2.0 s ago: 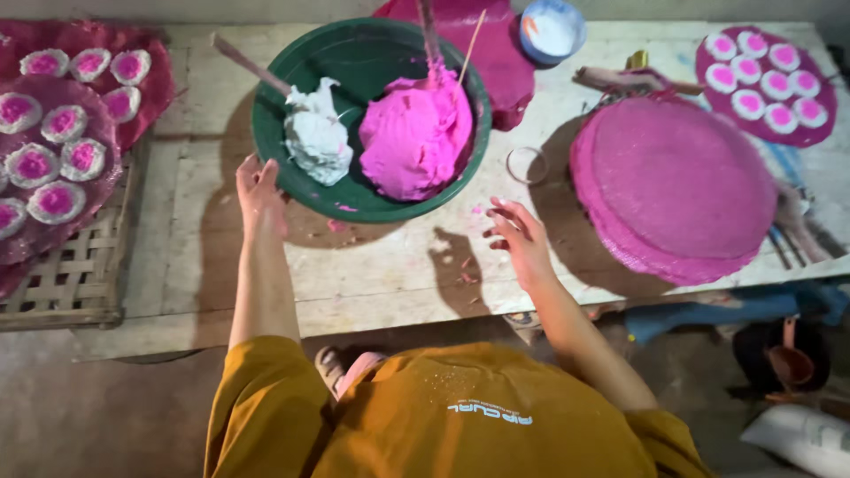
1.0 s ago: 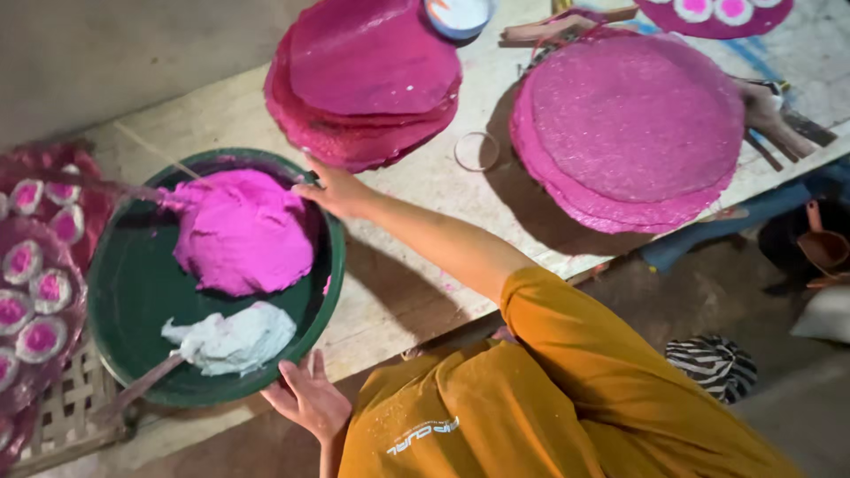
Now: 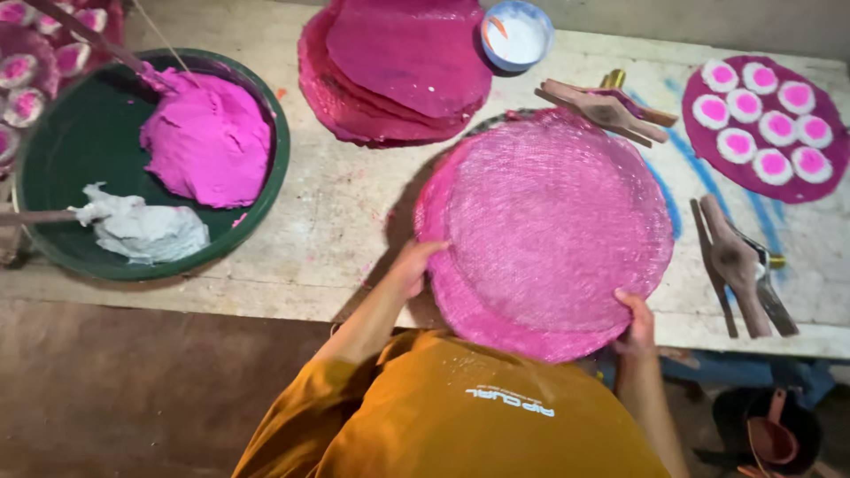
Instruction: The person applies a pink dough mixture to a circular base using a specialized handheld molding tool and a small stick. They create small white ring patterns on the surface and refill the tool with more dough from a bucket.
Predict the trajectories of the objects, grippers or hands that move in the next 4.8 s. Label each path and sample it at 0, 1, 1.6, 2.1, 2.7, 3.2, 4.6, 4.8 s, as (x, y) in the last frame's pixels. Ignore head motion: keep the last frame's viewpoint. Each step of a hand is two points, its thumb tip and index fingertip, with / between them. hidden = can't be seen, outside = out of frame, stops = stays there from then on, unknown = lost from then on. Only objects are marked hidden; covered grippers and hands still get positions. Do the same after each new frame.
round tray stacked with pink mesh mats: (545, 236) (420, 221) (422, 194) (408, 181) (437, 181) (431, 197) stops
thin white ring mold: (469, 155) (563, 146) (375, 193) (374, 200) stops
wooden dough press with brass nozzle: (738, 266) (738, 266) (738, 266) (738, 266) (759, 191) (299, 325) outside outside
wooden spatula coated in white dough: (40, 216) (40, 216) (40, 216) (40, 216) (40, 216) (40, 216) (84, 210) (36, 194)
left hand: (447, 244)/(453, 234) (333, 255)/(342, 248) (326, 227)/(328, 224) (324, 215)/(319, 206) (317, 192)/(299, 200) (305, 334)/(323, 287) outside outside
right hand: (624, 288)/(610, 270) (541, 177)/(540, 174) (364, 244)/(364, 236) (562, 207)/(557, 187) (727, 240)/(742, 248) (348, 288)/(311, 235) (90, 212)/(84, 202) (57, 177)/(81, 175)

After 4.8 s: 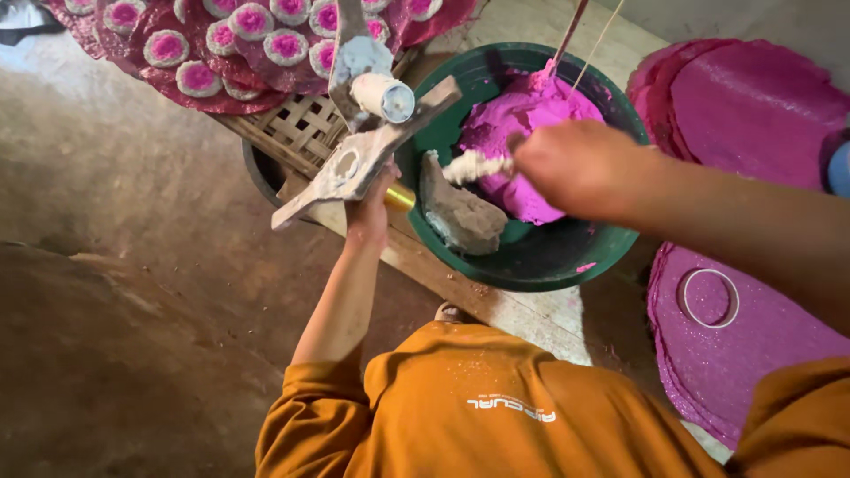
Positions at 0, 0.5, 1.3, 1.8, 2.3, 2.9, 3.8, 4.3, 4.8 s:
wooden dough press with brass nozzle: (356, 149) (387, 153) (449, 171) (457, 187) (456, 189) (456, 181) (407, 121) (370, 132) (790, 322)
wooden spatula coated in white dough: (486, 166) (475, 159) (549, 203) (512, 211) (501, 207) (489, 195) (460, 186) (454, 191) (506, 180)
left hand: (389, 171)/(381, 157) (415, 171)/(406, 159) (465, 188)/(455, 152) (479, 216)/(474, 172) (472, 206)/(457, 156) (469, 189)/(461, 145) (429, 140)/(362, 84) (413, 159)/(395, 127) (723, 361)/(755, 324)
right hand: (536, 169)/(545, 171) (507, 182)/(499, 168) (598, 218)/(574, 211) (570, 237)/(556, 218) (532, 225)/(528, 209) (527, 210)/(532, 204) (509, 227)/(497, 194) (473, 223)/(476, 228) (777, 337)/(772, 309)

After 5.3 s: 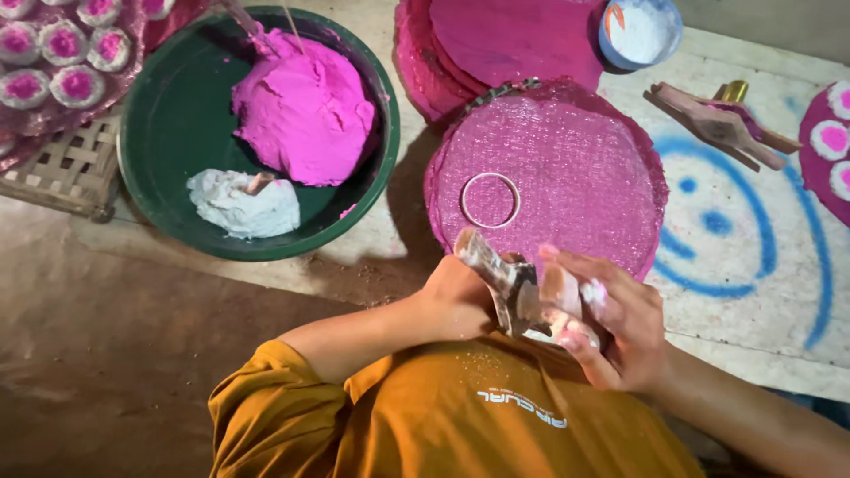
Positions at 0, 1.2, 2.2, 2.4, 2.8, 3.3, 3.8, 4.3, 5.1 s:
thin white ring mold: (490, 200) (490, 200) (490, 200) (490, 200) (490, 200) (518, 224) (517, 220) (493, 172) (482, 176)
wooden dough press with brass nozzle: (534, 295) (555, 161) (506, 149) (524, 166) (651, 158) (738, 232) (746, 248) (655, 212) (515, 148)
left hand: (515, 316)/(531, 283) (445, 88)/(469, 54) (396, 63)/(424, 64) (424, 89)/(445, 84) (467, 123)/(468, 89) (515, 238)/(496, 160) (524, 251)/(514, 169) (523, 166)/(497, 108) (407, 74)/(431, 92)
right hand: (556, 329)/(565, 290) (628, 171)/(609, 209) (551, 168)/(534, 195) (582, 185)/(579, 227) (747, 195)/(636, 208) (789, 297)/(663, 265) (786, 315)/(689, 265) (725, 269)/(617, 242) (557, 158)/(571, 206)

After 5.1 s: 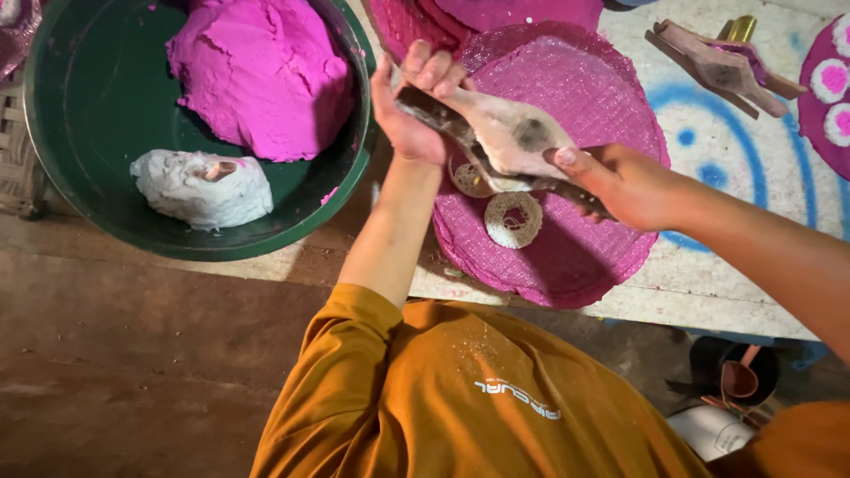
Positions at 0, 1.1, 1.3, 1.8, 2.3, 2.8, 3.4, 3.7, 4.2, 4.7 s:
round tray stacked with pink mesh mats: (547, 165) (547, 165) (547, 165) (547, 165) (547, 165) (547, 165) (546, 171) (545, 184) stops
thin white ring mold: (474, 170) (489, 161) (492, 163) (494, 163) (494, 164) (509, 134) (496, 135) stops
wooden dough press with brass nozzle: (511, 141) (669, 130) (695, 161) (721, 186) (726, 207) (727, 214) (690, 200) (615, 167) (513, 100) (525, 91)
left hand: (381, 55)/(412, 77) (487, 197)/(492, 110) (489, 200)/(498, 117) (505, 192)/(515, 166) (499, 198)/(512, 137) (502, 180)/(510, 90) (464, 166)/(483, 144) (516, 143)/(504, 75) outside/(422, 24) outside/(444, 24)
right hand: (560, 153)/(573, 200) (748, 186)/(662, 176) (750, 228)/(660, 211) (775, 261)/(675, 228) (772, 281)/(673, 253) (763, 288)/(672, 257) (732, 271)/(645, 245) (673, 219)/(592, 225) (557, 113)/(560, 159) (564, 107)/(580, 133)

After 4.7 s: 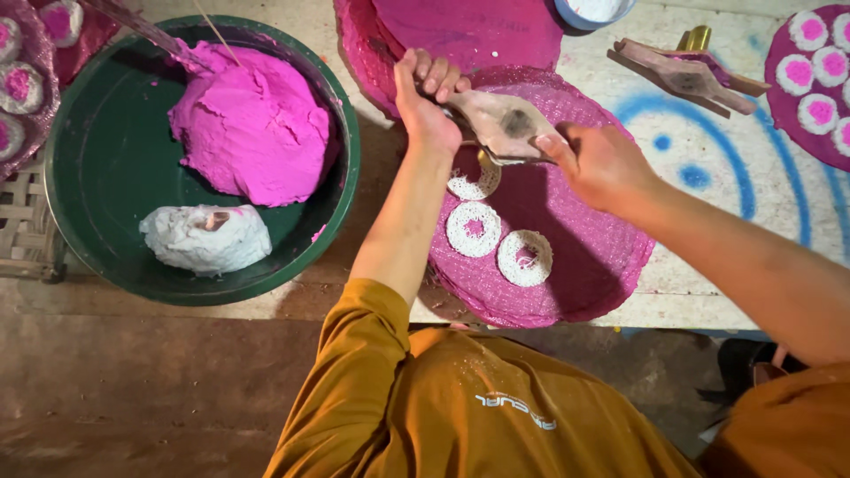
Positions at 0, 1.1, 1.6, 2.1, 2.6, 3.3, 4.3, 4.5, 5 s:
thin white ring mold: (473, 173) (475, 175) (496, 147) (515, 122) stops
wooden dough press with brass nozzle: (502, 127) (673, 182) (773, 232) outside (337, 412) (28, 347) (14, 286) (8, 300) outside
wooden spatula coated in white dough: (216, 220) (216, 220) (216, 220) (216, 220) (216, 220) hidden (122, 231) (134, 239) (192, 272)
left hand: (411, 52)/(420, 77) (495, 203)/(465, 129) (651, 224)/(667, 91) outside (308, 422)/(318, 385) (78, 390)/(80, 346) (62, 270)/outside (55, 281)/outside (33, 254)/outside
right hand: (539, 139)/(560, 159) (719, 242)/(646, 236) (792, 304)/(721, 286) outside/(770, 441) (600, 423)/(580, 371) outside (166, 225)/(155, 213) (163, 228)/(150, 222) (230, 276)/(196, 270)

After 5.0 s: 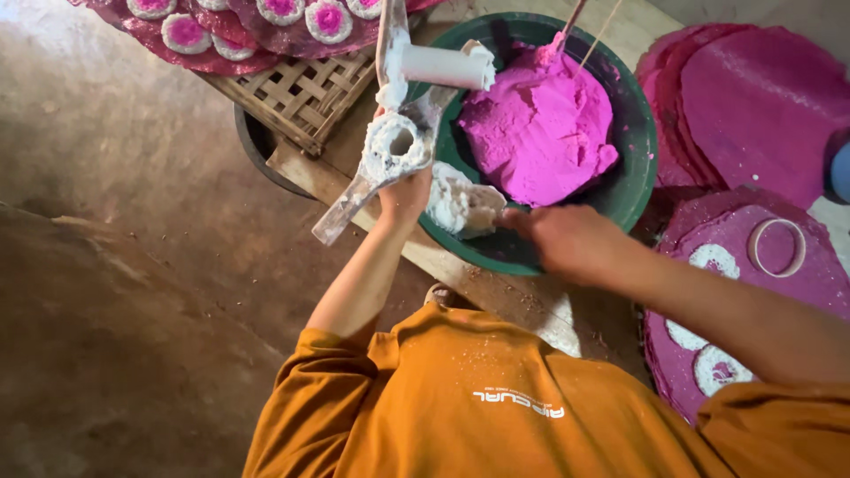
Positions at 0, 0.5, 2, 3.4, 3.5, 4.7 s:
wooden dough press with brass nozzle: (398, 135) (450, 172) (440, 106) (456, 172) (460, 175) (411, 115)
wooden spatula coated in white dough: (497, 216) (551, 189) (482, 188) (498, 178) (492, 184) (466, 183)
left hand: (428, 140)/(403, 109) (480, 170)/(466, 108) (448, 102)/(419, 41) (467, 193)/(463, 130) (476, 195)/(475, 134) (439, 127)/(419, 91)
right hand: (543, 241)/(509, 218) (606, 212)/(573, 213) (522, 228)/(518, 197) (533, 202)/(536, 195) (520, 210)/(522, 201) (529, 226)/(512, 198)

